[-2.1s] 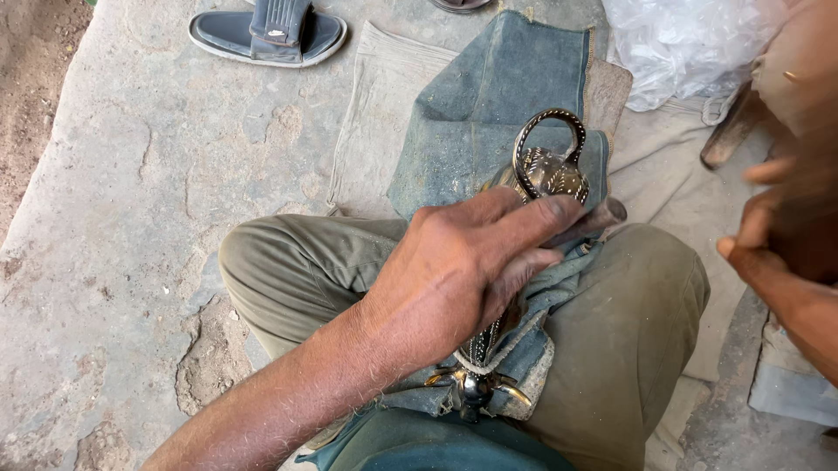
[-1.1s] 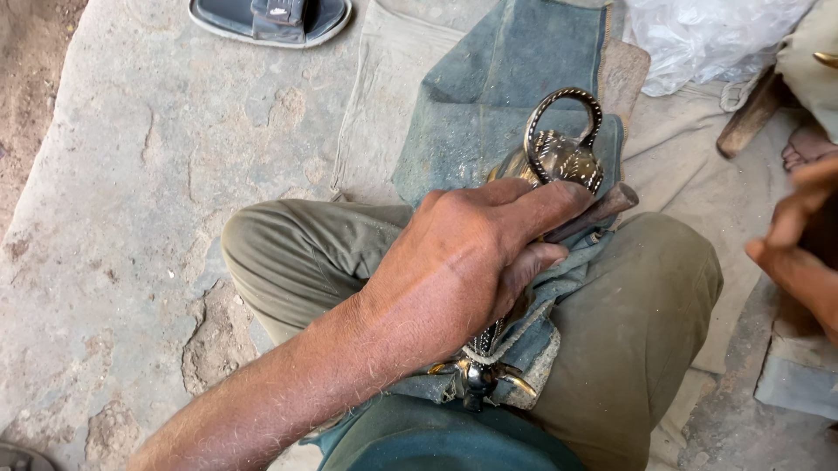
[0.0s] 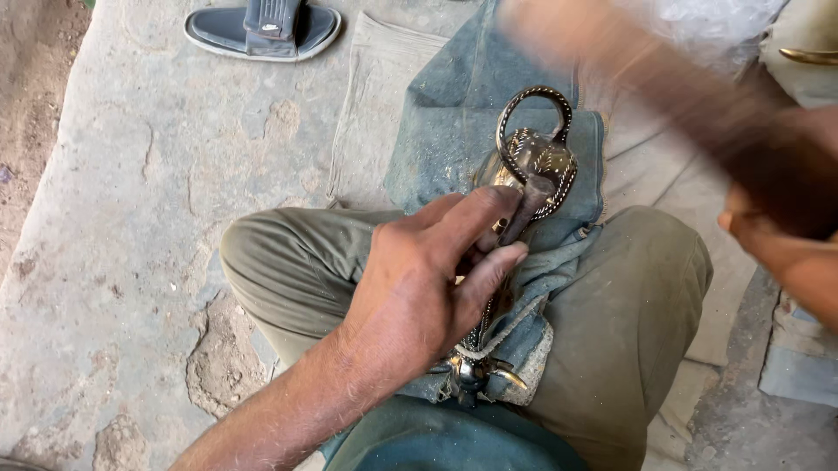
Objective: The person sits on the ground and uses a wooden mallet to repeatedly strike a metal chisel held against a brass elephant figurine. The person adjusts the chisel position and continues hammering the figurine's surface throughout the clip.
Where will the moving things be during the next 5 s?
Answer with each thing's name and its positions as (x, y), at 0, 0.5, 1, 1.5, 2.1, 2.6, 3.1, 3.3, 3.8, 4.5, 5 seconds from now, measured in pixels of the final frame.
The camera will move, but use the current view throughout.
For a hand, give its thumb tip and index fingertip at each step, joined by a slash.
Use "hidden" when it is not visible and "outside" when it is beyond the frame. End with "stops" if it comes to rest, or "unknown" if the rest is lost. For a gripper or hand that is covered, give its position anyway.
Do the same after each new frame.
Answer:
wooden mallet: (694, 105) (657, 165) (717, 164) outside outside (760, 319) (737, 365) (710, 375) (837, 467) outside outside
metal chisel: (524, 212) (499, 233) (491, 239) (525, 193) (544, 186) (547, 248) (540, 284) (528, 296) (486, 308) (459, 322) (429, 328)
left hand: (518, 255)/(513, 202) (502, 266)/(489, 222) (497, 252)/(477, 227) (499, 259)/(526, 169) (506, 250)/(555, 146) (503, 264)/(573, 212) (498, 282)/(552, 254) (498, 285)/(533, 269) (452, 321)/(511, 291) (430, 329)/(474, 305) (406, 342)/(449, 323)
right hand: (725, 212)/(754, 213) (752, 220)/(790, 227) (783, 196)/(834, 206) (789, 334)/outside (770, 348)/(812, 360) (715, 388)/(737, 393) (674, 417)/(687, 409) (666, 431)/(668, 415) (777, 462)/(743, 453) outside outside

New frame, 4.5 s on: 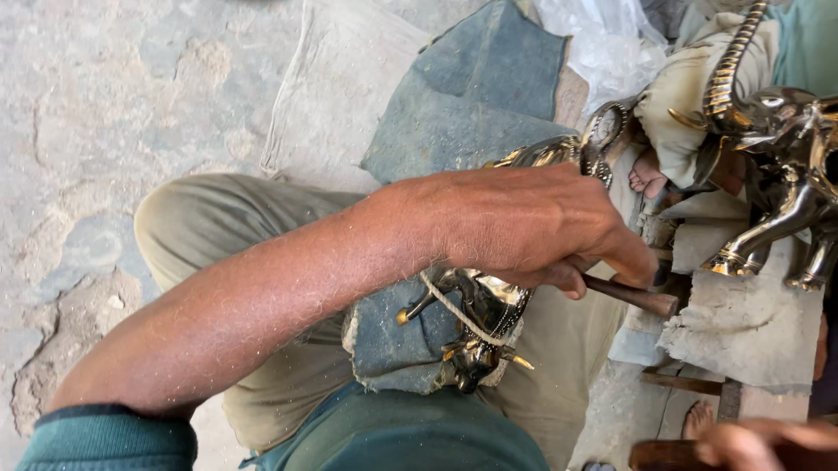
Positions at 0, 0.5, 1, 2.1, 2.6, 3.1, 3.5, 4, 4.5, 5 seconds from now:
wooden mallet: (707, 455) (795, 392) (723, 392) (650, 296) (680, 265) (717, 226) (659, 259) (606, 236) (746, 211) (674, 219)
metal chisel: (626, 293) (613, 300) (418, 136) (616, 222) (622, 233) (605, 251) (623, 281) (650, 326) (685, 383) (603, 260)
left hand: (574, 304)/(652, 275) (573, 317)/(647, 293) (440, 183)/(434, 147) (631, 249)/(627, 224) (627, 251)/(638, 219) (615, 261)/(612, 245) (600, 269)/(612, 246) (550, 280)/(560, 269) (686, 304)/(699, 307) (608, 281)/(610, 249)
right hand: (726, 392)/(682, 406) (723, 398)/(696, 421) (696, 383)/(689, 376) (620, 359)/(589, 316) (667, 287)/(650, 317) (676, 301)/(651, 277) (717, 280)/(719, 249) (709, 300)/(720, 269) (697, 258)/(724, 219) (638, 256)/(633, 228)

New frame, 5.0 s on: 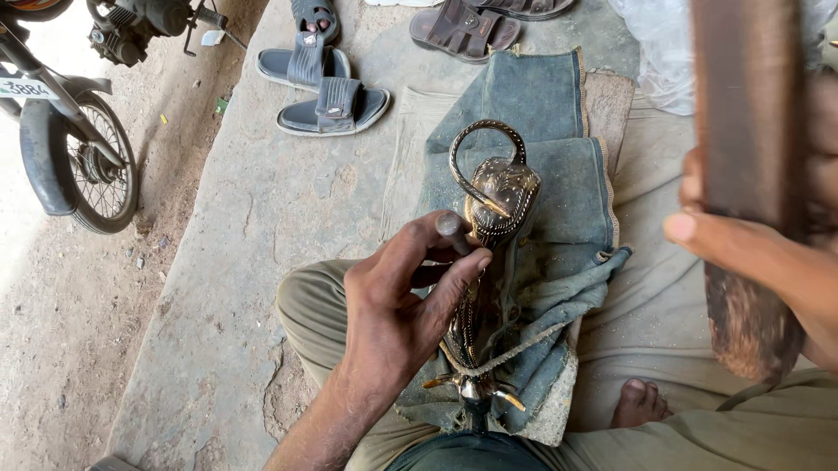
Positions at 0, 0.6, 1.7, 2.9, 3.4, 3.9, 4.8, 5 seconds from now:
wooden mallet: (749, 170) (639, 202) (645, 173) (601, 199) (701, 160) (778, 173) (779, 225) (778, 216)
metal chisel: (456, 235) (468, 240) (468, 240) (495, 249) stops
left hand: (480, 262)/(460, 220) (486, 269)/(470, 223) (487, 274)/(469, 217) (492, 287)/(490, 229) (489, 286)/(492, 223) (490, 284)/(498, 222) (485, 280)/(503, 223) (484, 279)/(505, 224)
right hand: (679, 241)/(689, 201) (737, 324)/(751, 298) (761, 274)/(727, 200) (744, 302)/(692, 246) (710, 273)/(696, 224) (738, 298)/(710, 261) (728, 296)/(721, 260) (727, 296)/(725, 263)

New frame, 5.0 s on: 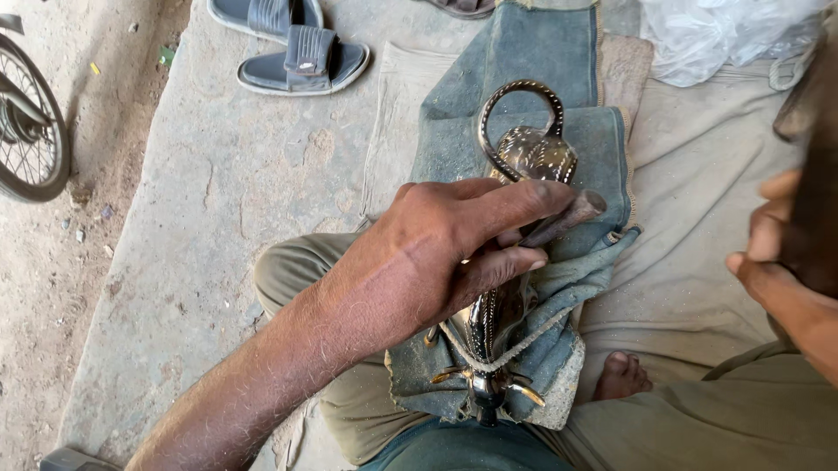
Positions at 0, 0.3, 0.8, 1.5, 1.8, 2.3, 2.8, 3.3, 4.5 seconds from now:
wooden mallet: (814, 190) (822, 167) (833, 119) outside (723, 154) (787, 145) (773, 87) (766, 127) outside
metal chisel: (560, 222) (563, 227) (506, 222) (518, 208) (522, 216) (521, 217) (522, 216) (526, 223) (522, 227)
left hand: (539, 265)/(569, 196) (540, 264)/(571, 197) (510, 265)/(499, 197) (515, 265)/(510, 195) (522, 268)/(515, 196) (518, 269)/(515, 194) (517, 272)/(516, 187) (516, 276)/(523, 189) (497, 278)/(528, 196)
right hand: (749, 273)/(751, 238) (757, 277)/(760, 244) (805, 246)/(816, 216) (823, 198)/outside (826, 216)/outside (834, 200)/outside outside outside outside

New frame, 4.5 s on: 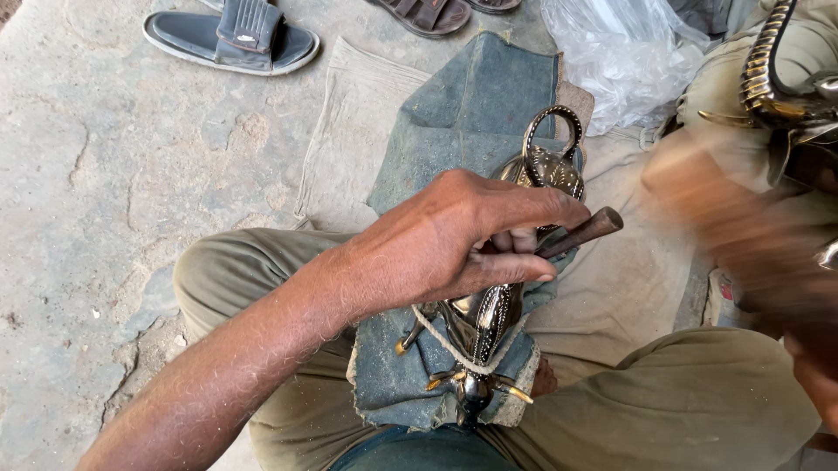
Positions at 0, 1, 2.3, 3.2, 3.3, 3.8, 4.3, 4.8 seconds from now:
wooden mallet: (746, 242) hidden outside (677, 255) (674, 246) (614, 165) (643, 168) (678, 172)
metal chisel: (579, 234) (565, 236) (565, 244) (284, 246) (276, 246) (389, 246) (448, 212) (550, 180)
left hand: (551, 279)/(583, 208) (535, 279)/(588, 216) (531, 277)/(582, 224) (294, 262)/(285, 228) (287, 264)/(279, 233) (421, 259)/(409, 219) (493, 232)/(476, 194) (567, 215)/(553, 166)
right hand: (755, 341)/(772, 337) outside (802, 399)/(829, 364) (650, 275)/(647, 251) (653, 263)/(647, 242) (593, 148)/(584, 147) unknown

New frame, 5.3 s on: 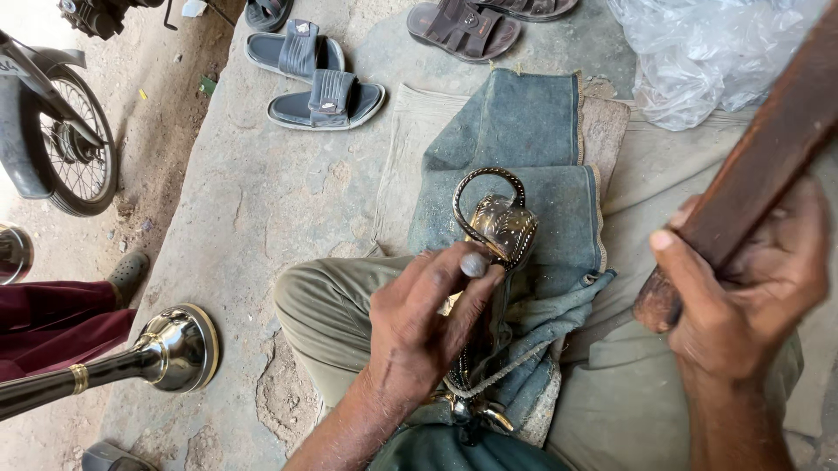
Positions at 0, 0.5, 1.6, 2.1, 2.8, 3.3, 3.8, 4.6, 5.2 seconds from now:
wooden mallet: (746, 177) (605, 263) (543, 275) (553, 255) (568, 225) (534, 279) (519, 265) hidden hidden
metal chisel: (474, 266) (472, 278) hidden (488, 263) (487, 284) hidden hidden (408, 279) (309, 258)
left hand: (492, 281)/(470, 250) (492, 288)/(475, 262) (487, 299)/(484, 270) (485, 292)/(482, 261) (483, 310)/(491, 280) (480, 307)/(488, 273) (477, 305)/(489, 273) (425, 295)/(417, 262) (322, 282)/(312, 262)
right hand: (657, 231)/(725, 180) (769, 344)/(754, 267) (703, 362)/(698, 278) unknown

